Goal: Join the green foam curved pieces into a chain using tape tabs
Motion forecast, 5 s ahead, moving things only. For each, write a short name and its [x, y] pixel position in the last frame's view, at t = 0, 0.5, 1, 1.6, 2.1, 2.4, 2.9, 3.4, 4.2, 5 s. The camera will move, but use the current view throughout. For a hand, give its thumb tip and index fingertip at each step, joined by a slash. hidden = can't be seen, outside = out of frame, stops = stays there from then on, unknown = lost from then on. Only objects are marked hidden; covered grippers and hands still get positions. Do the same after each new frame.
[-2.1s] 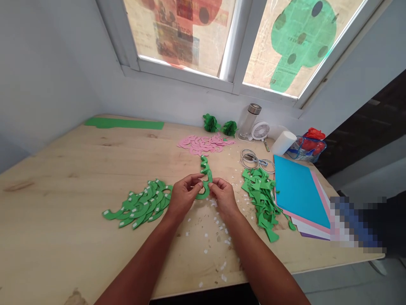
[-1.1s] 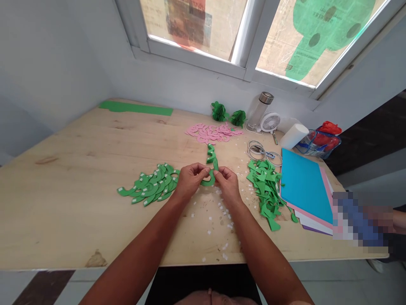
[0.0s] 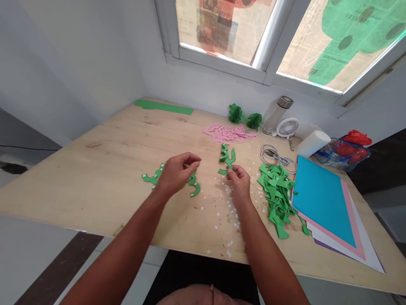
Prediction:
green foam chain of joined pieces: [229, 163] [227, 165] [226, 166] [224, 166] [222, 165] [221, 166] [221, 166] [221, 166] [224, 170] [224, 170]
green foam curved piece with tape tabs: hidden hidden [195, 179] [221, 167] [218, 166] [218, 167] [219, 167] [218, 168] [222, 172] [222, 172]
left hand: [201, 165]/[202, 164] [191, 187]/[190, 187] [194, 186]/[197, 189] [219, 166]/[219, 163] [218, 166]/[215, 165] [217, 165]/[215, 164] [220, 166]/[216, 165] [219, 166]/[216, 164] [224, 171]/[223, 164] [224, 172]/[224, 166]
right hand: [229, 169]/[228, 169] [226, 171]/[225, 171] [225, 172]/[223, 172] [222, 172]/[221, 173] [219, 173]/[218, 173] [218, 173]/[218, 173] [218, 174]/[217, 174] [216, 174]/[216, 174] [222, 171]/[222, 174] [223, 172]/[223, 175]

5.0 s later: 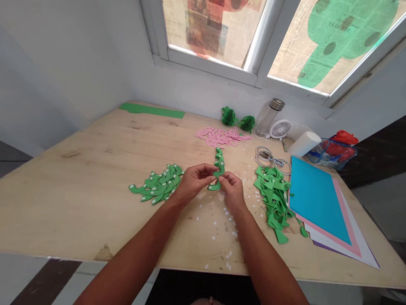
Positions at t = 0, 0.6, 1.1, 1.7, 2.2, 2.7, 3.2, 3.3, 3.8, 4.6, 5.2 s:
right hand: [219, 178]/[219, 181] [219, 178]/[219, 181] [219, 178]/[220, 181] [220, 176]/[218, 178] [225, 175]/[226, 171] stops

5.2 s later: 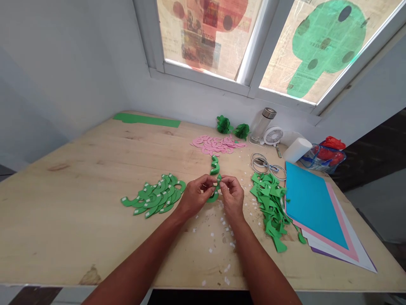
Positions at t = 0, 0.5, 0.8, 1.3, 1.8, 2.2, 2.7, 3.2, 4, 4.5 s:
left hand: [215, 189]/[217, 184] [216, 189]/[218, 184] [216, 189]/[218, 184] [215, 186]/[215, 184] [215, 186]/[214, 179] [214, 187]/[213, 176] [214, 187]/[211, 175] [215, 187]/[214, 180] [215, 186]/[215, 183] [214, 184]/[213, 188]

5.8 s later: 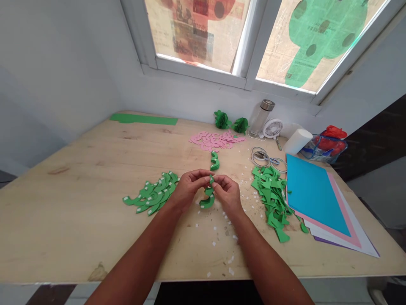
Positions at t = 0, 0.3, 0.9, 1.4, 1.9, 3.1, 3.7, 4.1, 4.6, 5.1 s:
green foam chain of joined pieces: [210, 194] [210, 198] [209, 199] [211, 197] [210, 195] [217, 184] [214, 181] stops
green foam curved piece with tape tabs: [210, 193] [210, 198] [208, 198] [211, 196] [210, 194] [217, 185] [213, 181] [214, 180] [214, 182] [212, 179]
left hand: [212, 179]/[214, 176] [210, 180]/[213, 179] [211, 181]/[209, 180] [210, 177]/[213, 177] [213, 179]/[209, 182] [218, 186]/[215, 187] [218, 182]/[213, 182] [218, 181]/[214, 184] [220, 183]/[215, 185] [216, 181]/[211, 181]
right hand: [212, 183]/[211, 182] [212, 186]/[211, 184] [210, 187]/[210, 185] [212, 185]/[212, 183] [212, 184]/[212, 182] [220, 179]/[220, 178] [215, 184]/[212, 181] [214, 185]/[212, 181] [216, 185]/[212, 188] [215, 183]/[212, 181]

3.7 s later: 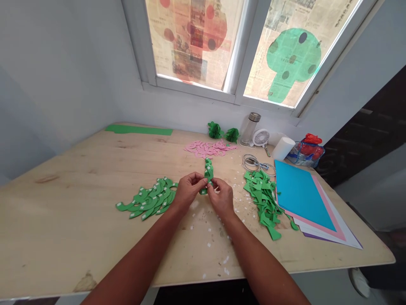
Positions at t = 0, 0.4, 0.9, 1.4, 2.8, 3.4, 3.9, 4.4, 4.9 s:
green foam chain of joined pieces: [208, 182] [209, 182] [209, 182] [207, 180] [212, 176] stops

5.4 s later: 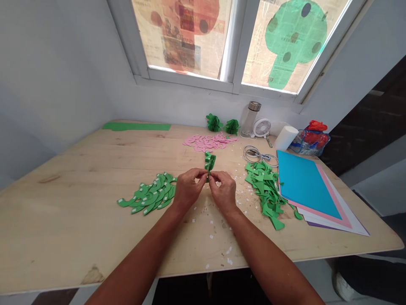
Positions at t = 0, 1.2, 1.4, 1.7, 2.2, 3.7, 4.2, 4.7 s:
right hand: [211, 177]/[207, 176] [210, 176]/[207, 175] [211, 174]/[210, 174] [215, 172]/[214, 171] [213, 172]/[213, 171] [210, 175]/[209, 175] [210, 175]/[207, 175] [213, 174]/[214, 175]

